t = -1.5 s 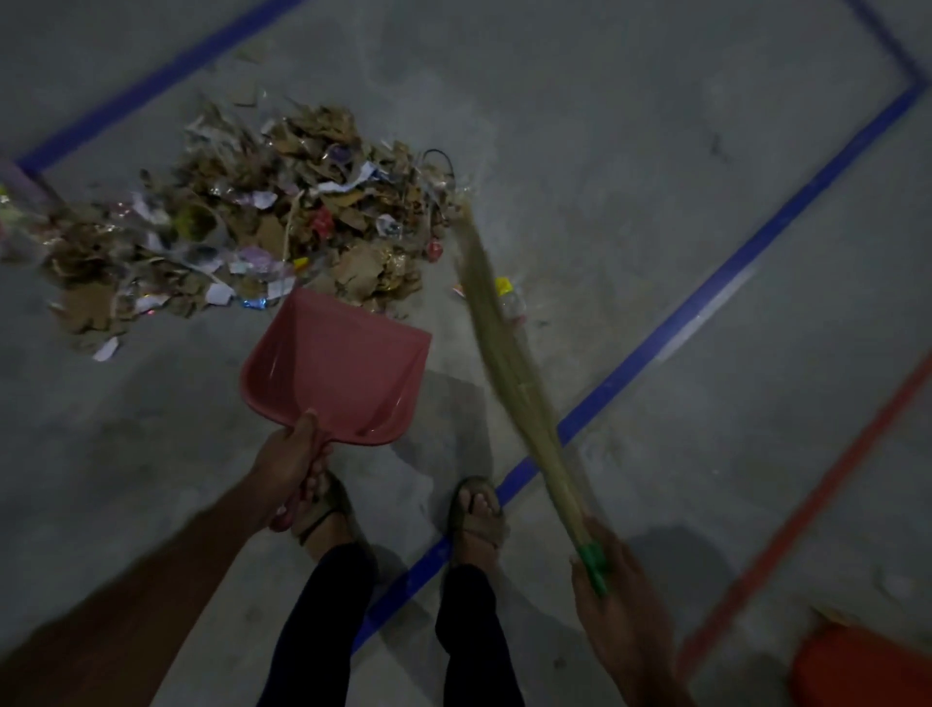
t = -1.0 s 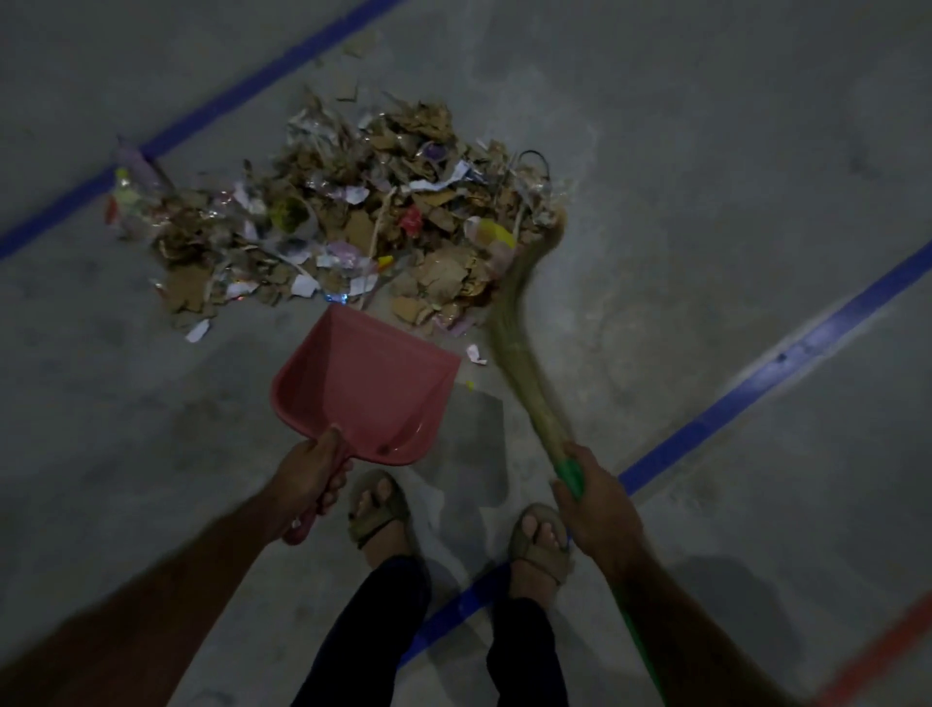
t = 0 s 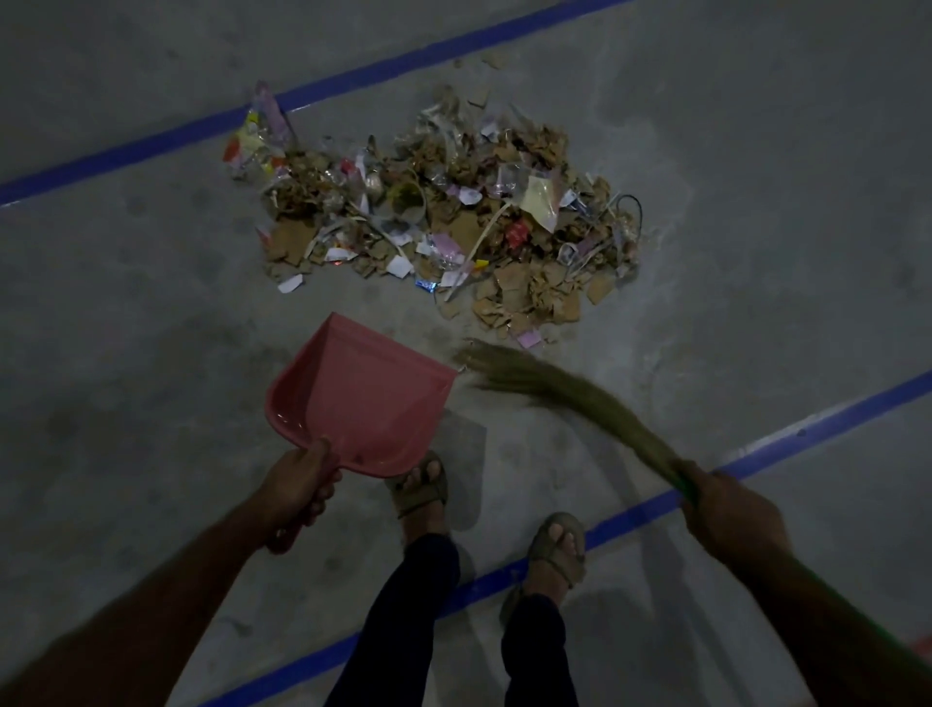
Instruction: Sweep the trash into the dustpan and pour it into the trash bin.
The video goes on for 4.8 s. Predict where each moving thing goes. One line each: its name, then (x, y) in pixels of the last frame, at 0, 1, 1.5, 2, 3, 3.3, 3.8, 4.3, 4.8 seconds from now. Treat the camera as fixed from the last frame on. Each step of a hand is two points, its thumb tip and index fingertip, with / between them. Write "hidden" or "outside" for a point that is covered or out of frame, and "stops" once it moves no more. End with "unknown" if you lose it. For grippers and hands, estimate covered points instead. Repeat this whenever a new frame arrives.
red plastic dustpan: (361, 399) (421, 357) (491, 326) (468, 307) (495, 285) (493, 286) (558, 263) (781, 98) hidden
grass broom with green handle: (604, 411) (601, 306) (665, 272) (564, 327) (587, 286) (583, 315) (651, 331) outside hidden
pile of cardboard, paper and plastic scraps: (451, 219) (456, 194) (498, 193) (484, 213) (485, 202) (498, 193) (309, 241) stops
left hand: (326, 433)/(339, 475) (387, 382)/(391, 423) (463, 343)/(466, 372) (439, 309)/(436, 338) (478, 292)/(479, 317) (478, 303)/(481, 327) (525, 287)/(539, 343) (649, 205)/(644, 395) unknown
right hand: (683, 496)/(679, 461) (637, 442)/(655, 394) (699, 372)/(717, 328) (642, 410)/(627, 369) (652, 356)/(643, 319) (687, 432)/(674, 375) (880, 616)/(857, 486) outside unknown

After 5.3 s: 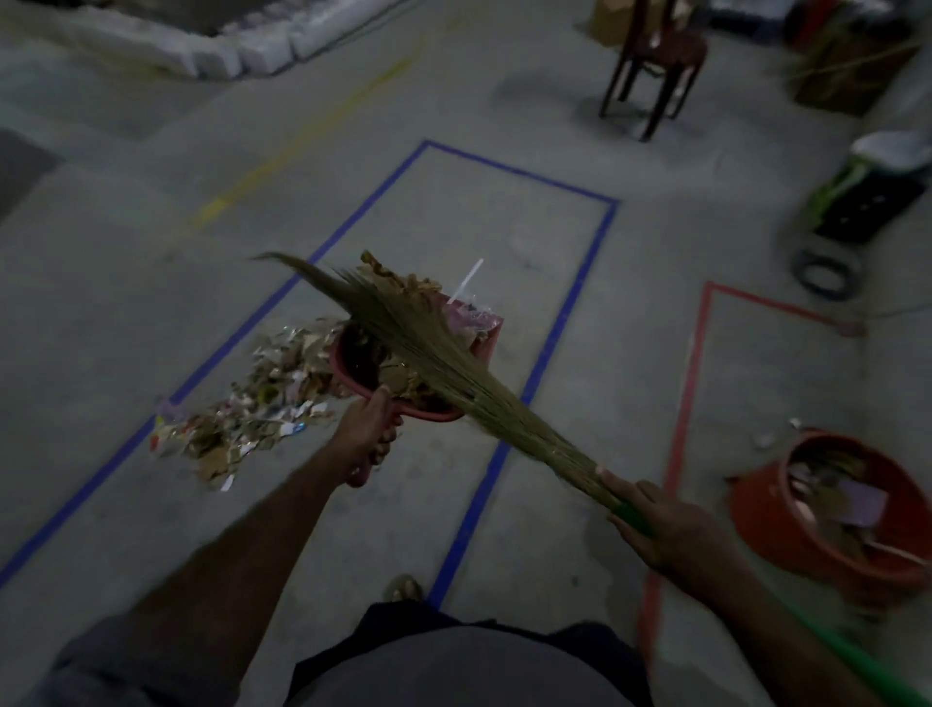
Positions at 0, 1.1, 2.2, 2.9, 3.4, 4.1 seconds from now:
red plastic dustpan: (411, 360) outside outside outside outside (557, 498)
grass broom with green handle: (470, 391) outside outside outside outside (658, 438)
left hand: (383, 384)/(398, 423) outside/(926, 515) outside outside outside (553, 541)/(594, 571)
right hand: (616, 524)/(602, 469) outside outside outside outside (791, 550)/(775, 484)

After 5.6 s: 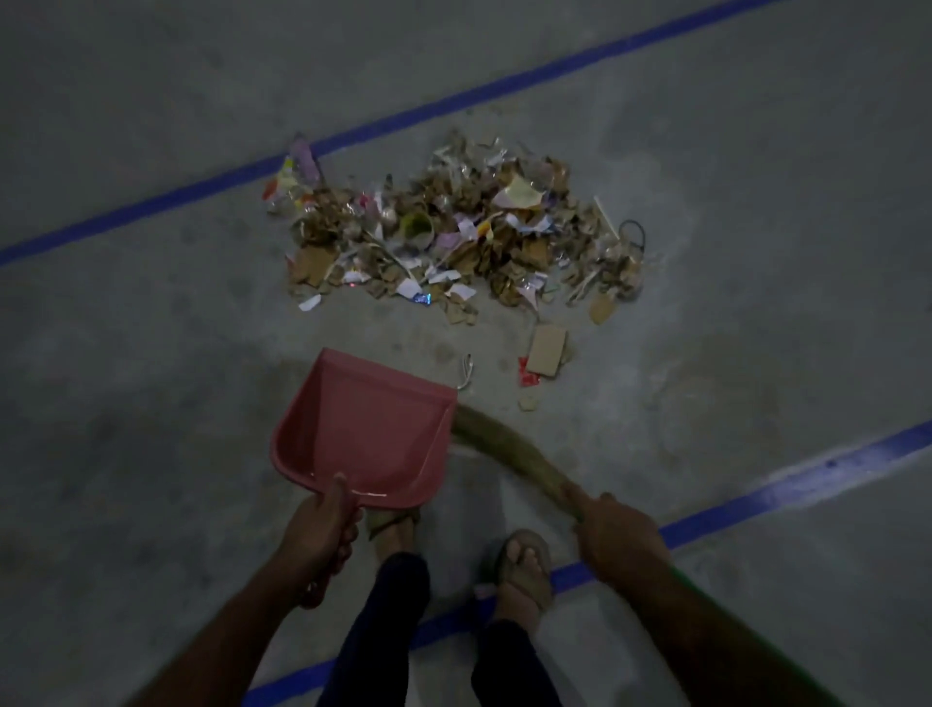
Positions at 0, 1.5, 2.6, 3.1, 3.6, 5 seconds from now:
red plastic dustpan: (366, 433) (276, 345) (199, 243) (155, 226) (178, 236) (301, 207)
grass broom with green handle: (527, 459) (491, 327) (392, 272) (295, 225) (299, 202) (439, 244)
pile of cardboard, paper and plastic scraps: (459, 233) (423, 211) (436, 198) (400, 166) (451, 208) (480, 214)
left hand: (339, 470)/(357, 517) (246, 376)/(261, 413) (161, 263)/(165, 296) (115, 236)/(111, 268) (137, 243)/(135, 282) (270, 197)/(251, 217)
right hand: (577, 514)/(570, 472) (551, 465)/(560, 417) (407, 342)/(432, 328) (301, 314)/(328, 290) (306, 260)/(324, 252) (464, 326)/(474, 296)

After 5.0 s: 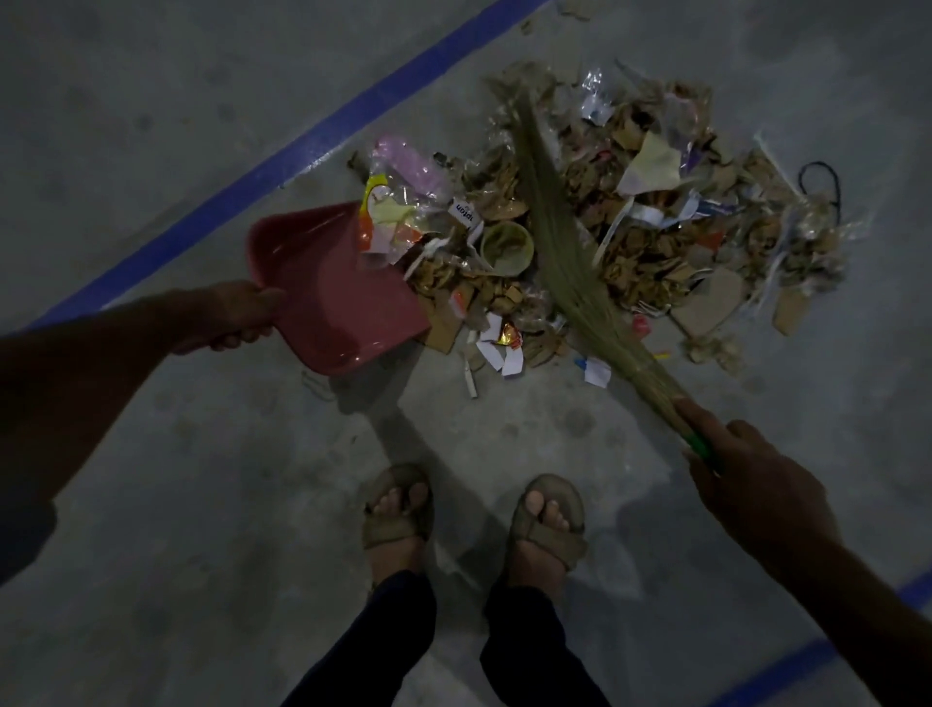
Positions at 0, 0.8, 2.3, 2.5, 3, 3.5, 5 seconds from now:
red plastic dustpan: (338, 289) (417, 317) (525, 372) (598, 419) hidden hidden hidden
grass broom with green handle: (590, 309) (568, 373) (677, 467) (911, 649) hidden hidden hidden
pile of cardboard, paper and plastic scraps: (619, 226) (625, 226) (691, 213) (794, 321) stops
left hand: (285, 289)/(267, 332) (375, 323)/(362, 366) (473, 394)/(468, 457) (491, 488)/(501, 607) unknown
right hand: (691, 460)/(687, 399) (695, 547)/(685, 488) outside unknown

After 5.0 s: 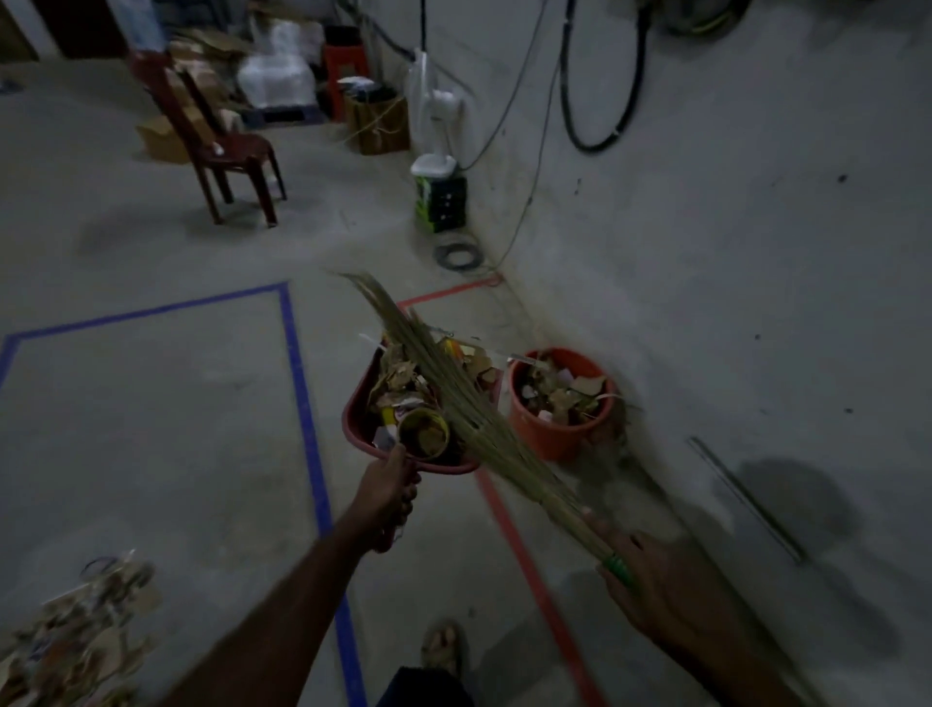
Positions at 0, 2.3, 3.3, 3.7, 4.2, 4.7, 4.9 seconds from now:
red plastic dustpan: (415, 411) (549, 389) (570, 327) (512, 336) (365, 523) outside outside
grass broom with green handle: (481, 430) (580, 381) (620, 315) (562, 297) (407, 456) (172, 669) outside
left hand: (401, 442)/(415, 480) (541, 389)/(544, 409) (569, 342)/(589, 361) (514, 359)/(540, 382) (379, 566)/(429, 573) outside outside
right hand: (599, 578)/(589, 526) (623, 411)/(619, 411) (693, 374)/(681, 345) (659, 363)/(643, 326) (545, 474)/(513, 428) (387, 598)/(334, 555) (276, 640)/(217, 603)

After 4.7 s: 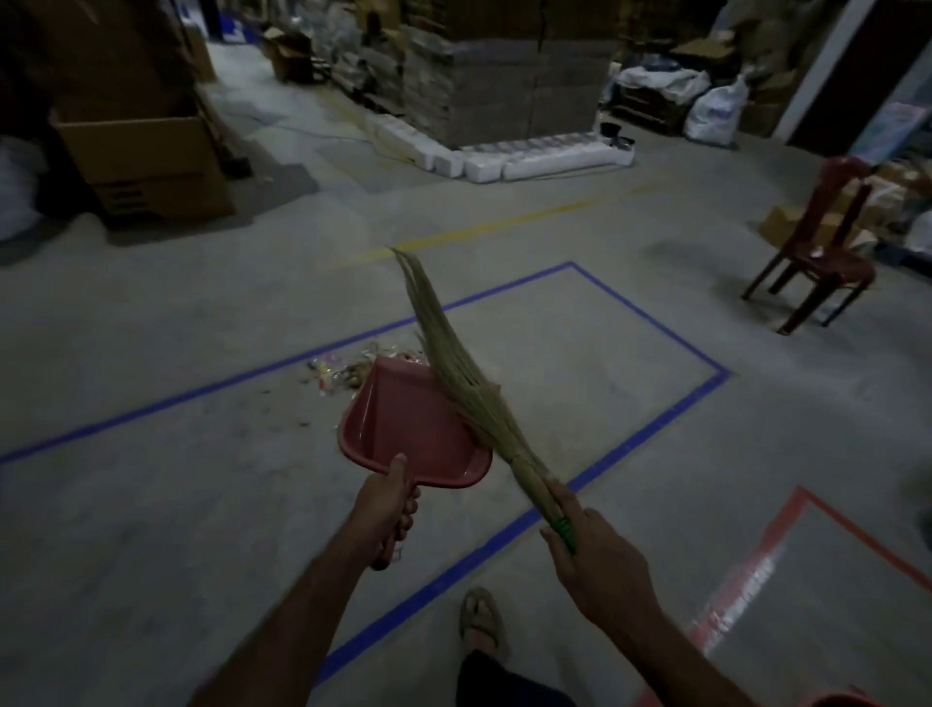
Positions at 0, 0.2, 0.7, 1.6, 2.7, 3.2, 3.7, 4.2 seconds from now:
red plastic dustpan: (414, 426) (372, 392) (311, 329) (310, 401) (298, 391) (265, 397) (240, 372) (207, 381)
grass broom with green handle: (478, 402) (436, 363) (391, 298) (393, 410) (388, 406) (327, 400) (319, 384) (263, 365)
pile of cardboard, paper and plastic scraps: (357, 369) (357, 369) (357, 369) (391, 366) (385, 347) (379, 354) (355, 339) (350, 345)
left hand: (399, 456)/(417, 495) (360, 418)/(379, 451) (300, 349)/(316, 371) (299, 410)/(304, 426) (285, 401)/(293, 417) (251, 408)/(259, 423) (225, 382)/(232, 395) (192, 391)/(198, 404)
right hand: (545, 529)/(560, 471) (495, 461)/(506, 415) (434, 359)/(441, 333) (413, 429)/(418, 421) (422, 423)/(420, 413) (353, 413)/(357, 410) (342, 405)/(344, 396) (283, 382)/(289, 382)

